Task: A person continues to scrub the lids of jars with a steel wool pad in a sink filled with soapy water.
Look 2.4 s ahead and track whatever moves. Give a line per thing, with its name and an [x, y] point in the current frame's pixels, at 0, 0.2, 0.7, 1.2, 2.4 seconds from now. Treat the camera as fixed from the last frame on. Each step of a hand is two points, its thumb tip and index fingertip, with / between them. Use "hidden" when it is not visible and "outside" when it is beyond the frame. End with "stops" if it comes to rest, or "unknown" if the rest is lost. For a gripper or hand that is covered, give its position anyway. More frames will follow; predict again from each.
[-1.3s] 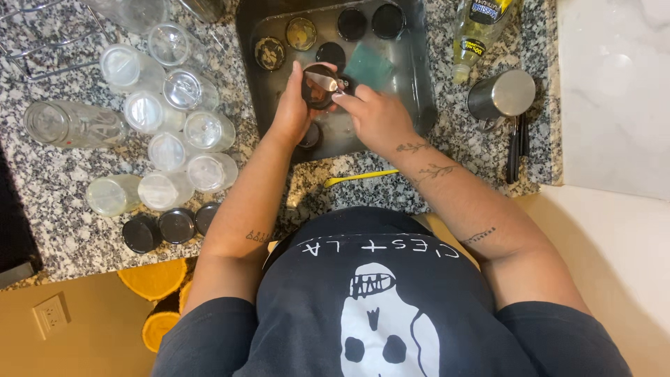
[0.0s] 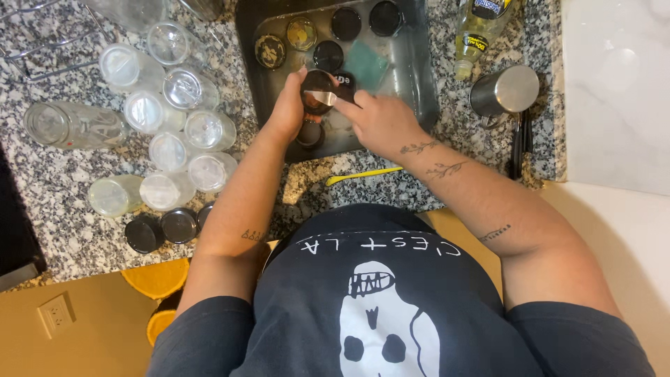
knife with wooden handle: [337, 102] [340, 93] [352, 98] [371, 94] [367, 87]
left hand: [303, 69]/[335, 85] [301, 65]/[333, 73] [299, 71]/[327, 62] [302, 68]/[335, 77] [311, 78]/[330, 83]
right hand: [357, 119]/[334, 100] [362, 108]/[339, 92] [365, 108]/[349, 88] [340, 86]/[349, 85] [336, 93]/[347, 92]

